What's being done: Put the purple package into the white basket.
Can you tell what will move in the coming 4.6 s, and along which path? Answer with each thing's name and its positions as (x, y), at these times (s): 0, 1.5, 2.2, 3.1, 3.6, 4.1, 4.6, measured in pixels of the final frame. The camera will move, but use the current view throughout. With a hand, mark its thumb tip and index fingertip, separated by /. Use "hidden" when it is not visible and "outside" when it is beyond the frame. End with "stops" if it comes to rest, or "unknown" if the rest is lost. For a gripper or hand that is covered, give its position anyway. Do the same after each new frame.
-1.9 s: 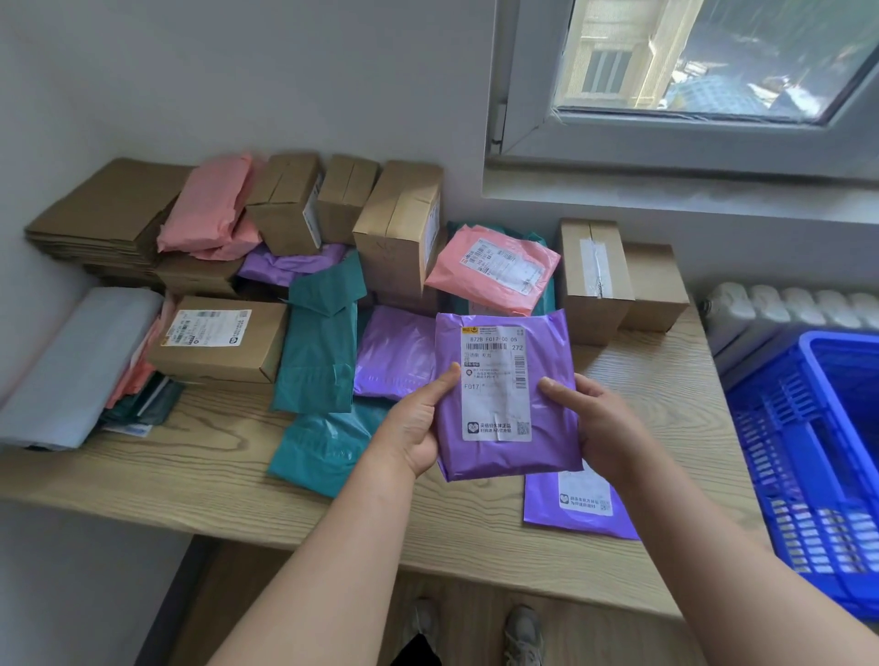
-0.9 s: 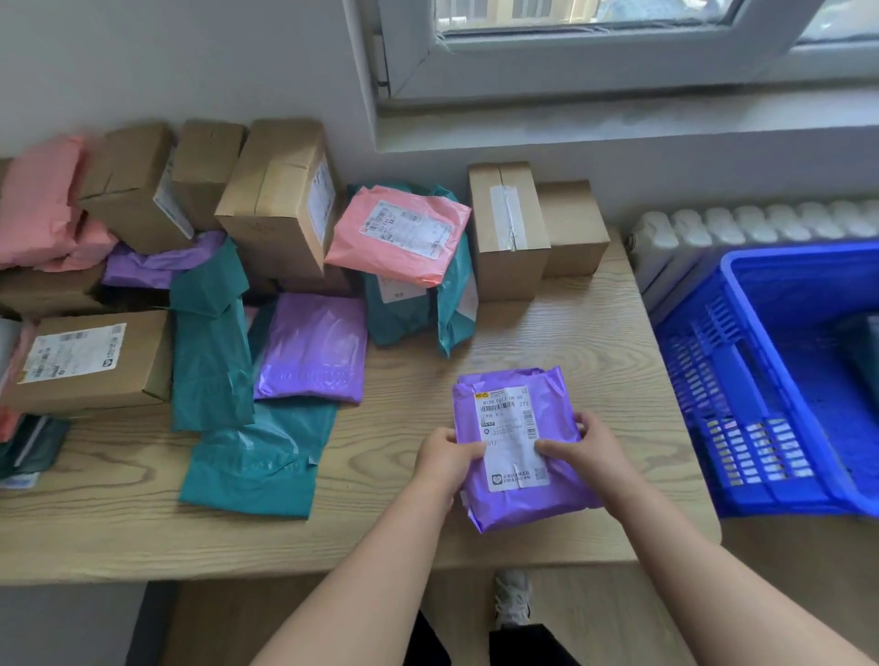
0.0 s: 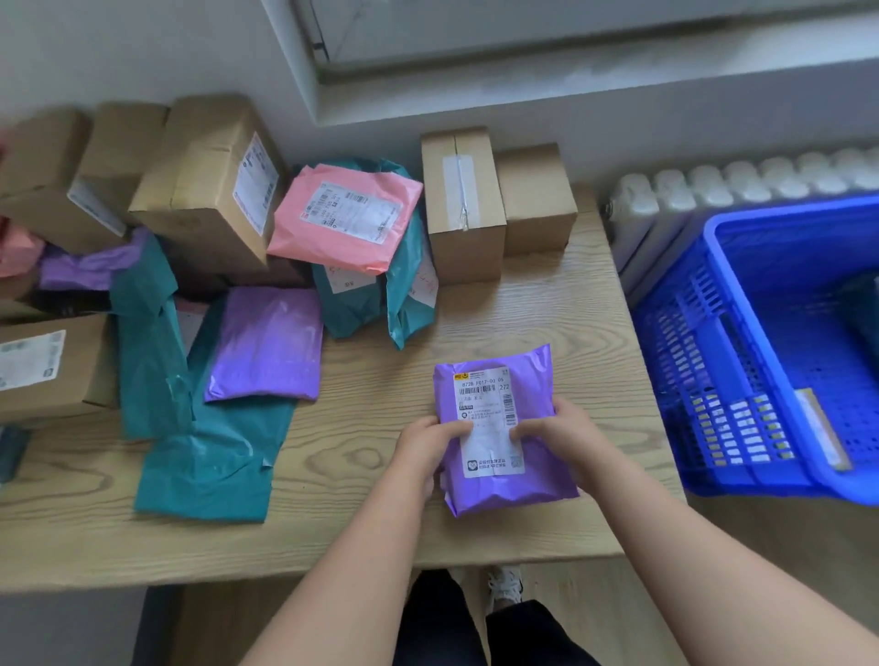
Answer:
purple mailer with white label: (501, 430) outside outside outside outside outside outside
left hand: (470, 430)/(466, 425) outside outside outside outside outside outside
right hand: (515, 439)/(513, 412) outside outside outside outside outside outside

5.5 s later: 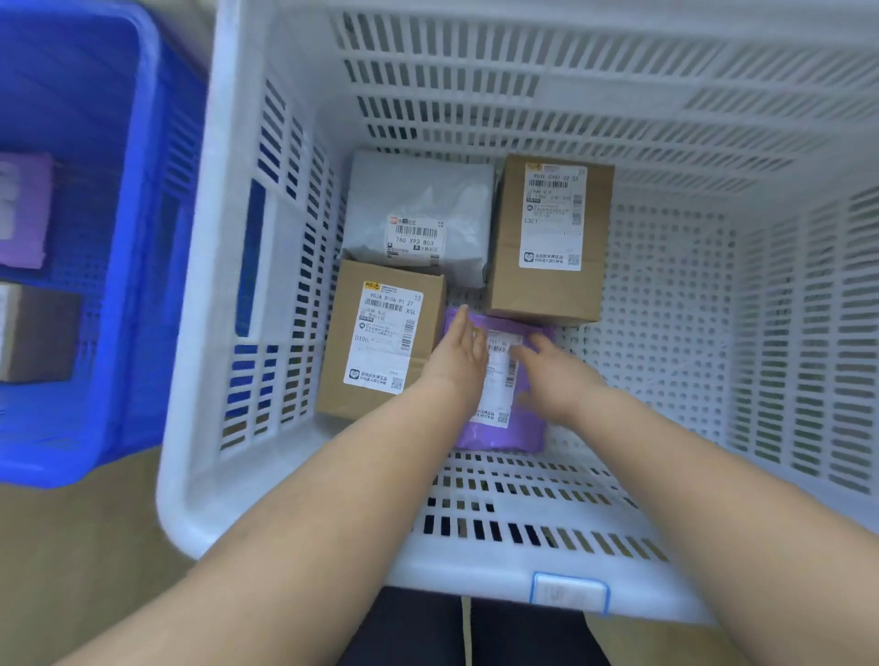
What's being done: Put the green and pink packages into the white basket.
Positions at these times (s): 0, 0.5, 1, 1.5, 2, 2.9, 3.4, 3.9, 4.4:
purple mailer with white label: (500, 383) (421, 464) (421, 464) hidden hidden hidden hidden hidden hidden
left hand: (474, 385)/(490, 337) (342, 332)/(348, 246) outside outside outside outside outside outside outside
right hand: (519, 393)/(513, 342) (475, 306)/(486, 304) outside outside outside outside outside outside outside

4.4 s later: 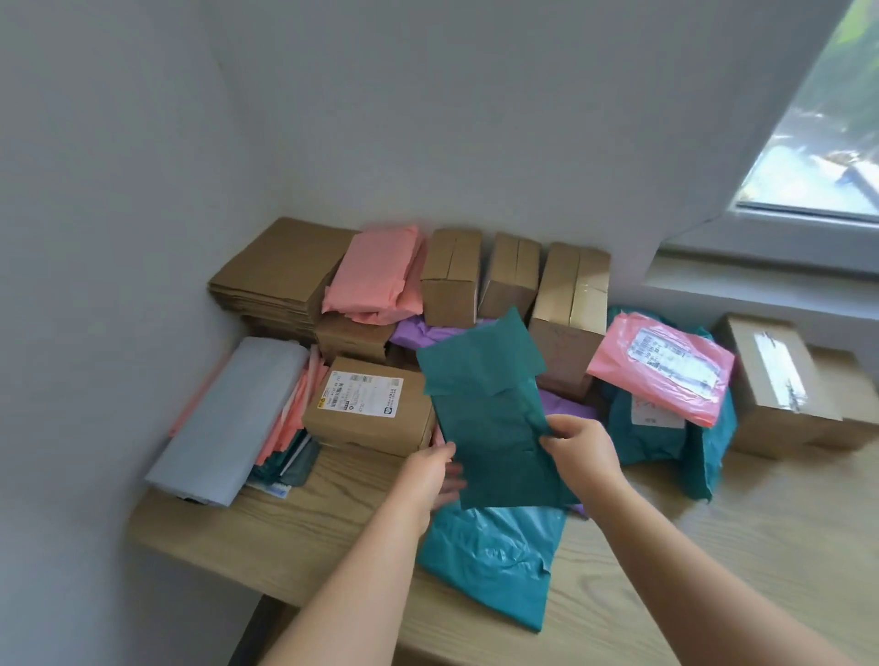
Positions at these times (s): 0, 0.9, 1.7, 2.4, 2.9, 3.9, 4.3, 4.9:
green mailer with white label: (494, 415) (580, 445) (626, 470) (755, 623) (767, 623) (750, 644) stops
pink mailer with white label: (662, 367) (662, 367) (662, 367) (662, 367) (662, 367) (662, 367) (662, 359) (686, 410)
left hand: (453, 444)/(459, 454) (526, 453)/(538, 430) (573, 485)/(583, 476) (712, 625)/(697, 612) (727, 663)/(728, 586) (634, 495)/(634, 461) (652, 396)/(624, 378) (677, 406)/(671, 408)
right hand: (548, 446)/(524, 437) (664, 432)/(660, 411) (683, 508)/(676, 496) outside/(799, 648) outside/(811, 608) (708, 473)/(727, 446) (702, 396)/(725, 388) (694, 463)/(684, 460)

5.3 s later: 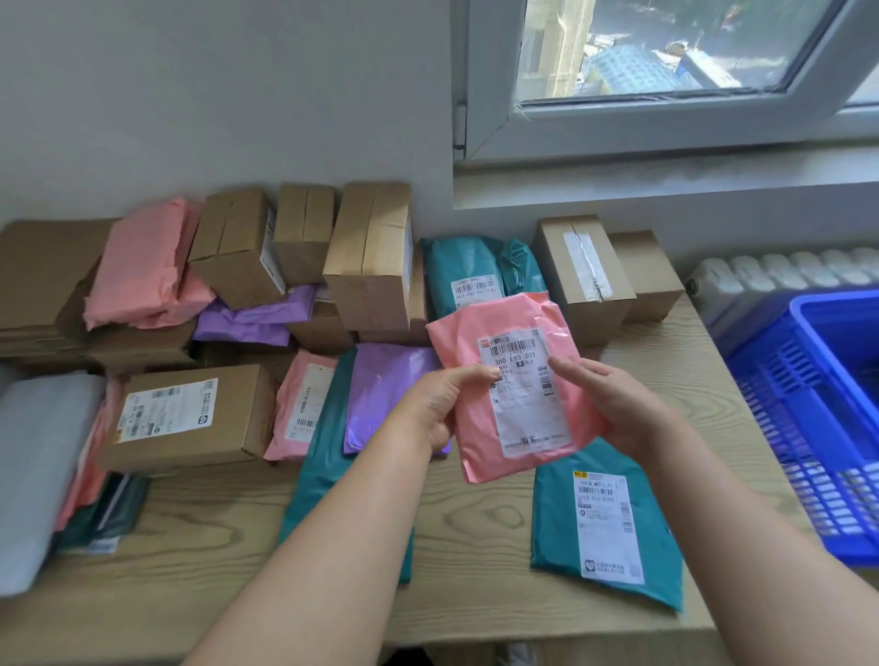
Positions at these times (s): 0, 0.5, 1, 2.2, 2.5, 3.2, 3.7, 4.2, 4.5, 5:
green mailer with white label: (604, 522) (604, 522) (604, 522) (655, 564) (822, 624) outside outside outside outside outside
pink mailer with white label: (514, 386) (515, 399) (594, 463) (682, 477) outside outside outside outside outside outside
left hand: (504, 383)/(504, 372) (487, 361)/(492, 371) (555, 477)/(551, 477) (662, 485)/(666, 478) (842, 525)/(846, 520) outside outside outside outside outside
right hand: (543, 364)/(534, 371) (546, 394)/(533, 388) (619, 467)/(613, 462) (703, 504)/(727, 493) outside outside outside outside outside outside

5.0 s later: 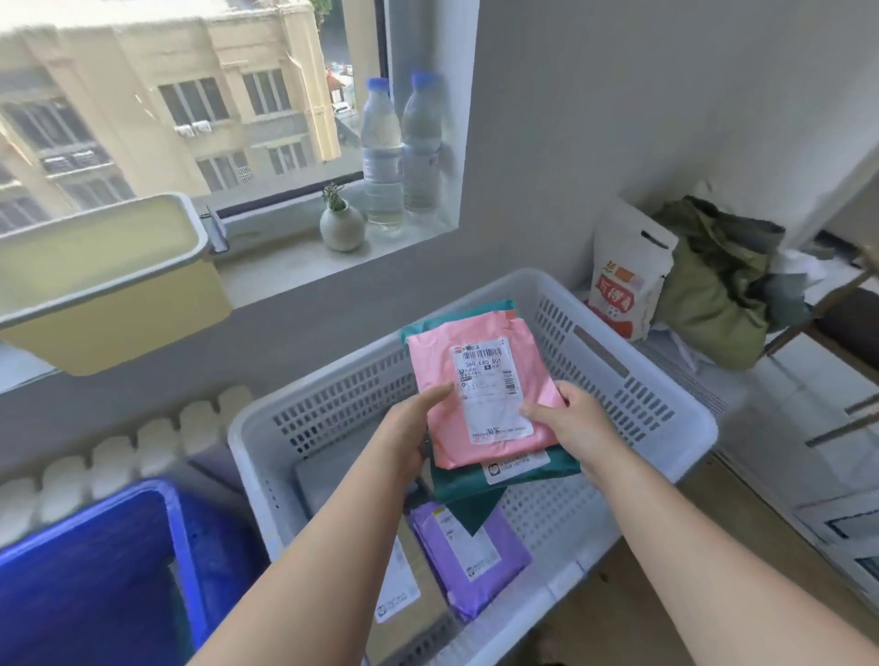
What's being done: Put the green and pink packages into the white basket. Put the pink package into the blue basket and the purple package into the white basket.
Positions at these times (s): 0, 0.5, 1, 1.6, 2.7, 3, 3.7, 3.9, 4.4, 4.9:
green mailer with white label: (501, 474) (559, 427) (546, 421) (533, 417) (495, 421) stops
pink mailer with white label: (485, 387) (519, 395) (514, 407) (498, 407) (474, 533) (472, 529) (468, 538) (470, 534) (458, 574) (458, 574)
left hand: (458, 389)/(452, 395) (497, 417)/(495, 417) (507, 434)/(482, 429) (498, 434)/(471, 423) (438, 558)/(436, 559) (430, 529)/(421, 502) (454, 557)/(437, 511) (453, 550)/(442, 505) (373, 536)/(357, 475) outside
right hand: (523, 413)/(526, 402) (545, 407)/(551, 391) (542, 414)/(537, 403) (519, 423)/(517, 417) (504, 510)/(505, 521) (504, 507)/(496, 497) (499, 533)/(456, 507) (496, 515)/(470, 507) (442, 484)/(436, 488) outside

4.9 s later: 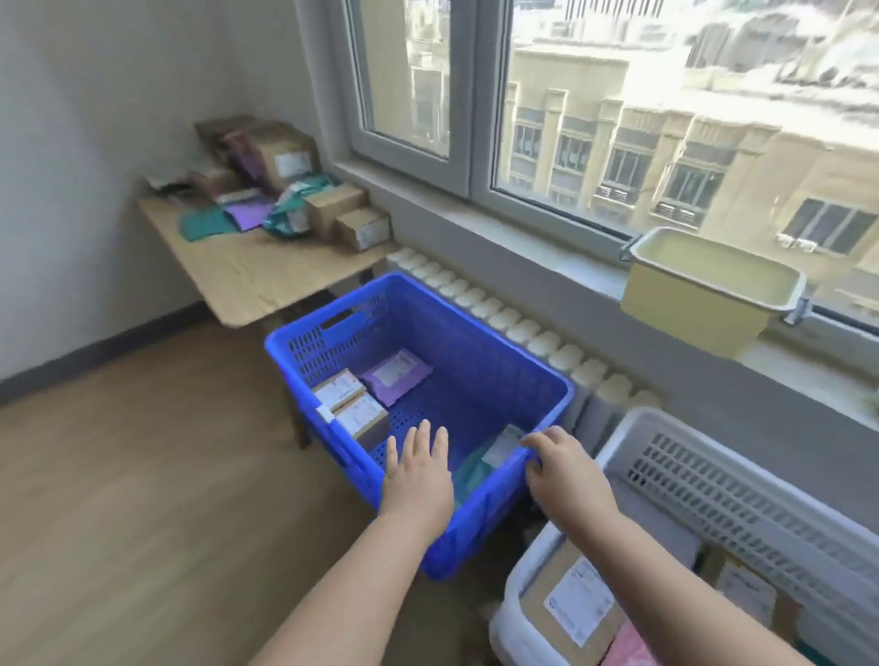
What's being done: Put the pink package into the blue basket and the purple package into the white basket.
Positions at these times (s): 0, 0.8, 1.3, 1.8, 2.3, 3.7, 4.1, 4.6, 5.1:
glossy purple mailer with '20' on label: (249, 213) (249, 213) (249, 213) (249, 213) (249, 213) (251, 206) (249, 192) (237, 182) (225, 196)
left hand: (441, 466)/(436, 418) (120, 374)/(112, 349) (127, 276)/(126, 260) (113, 237)/(118, 227) (160, 208)/(169, 203) (229, 200)/(225, 200) (225, 190)/(226, 194) (220, 177)/(225, 176) (208, 184)/(217, 185)
right hand: (536, 455)/(522, 439) (204, 344)/(198, 336) (183, 257)/(183, 252) (165, 234)/(170, 228) (200, 216)/(209, 212) (227, 217)/(253, 212) (231, 195)/(231, 192) (217, 177)/(228, 184) (216, 184)/(227, 187)

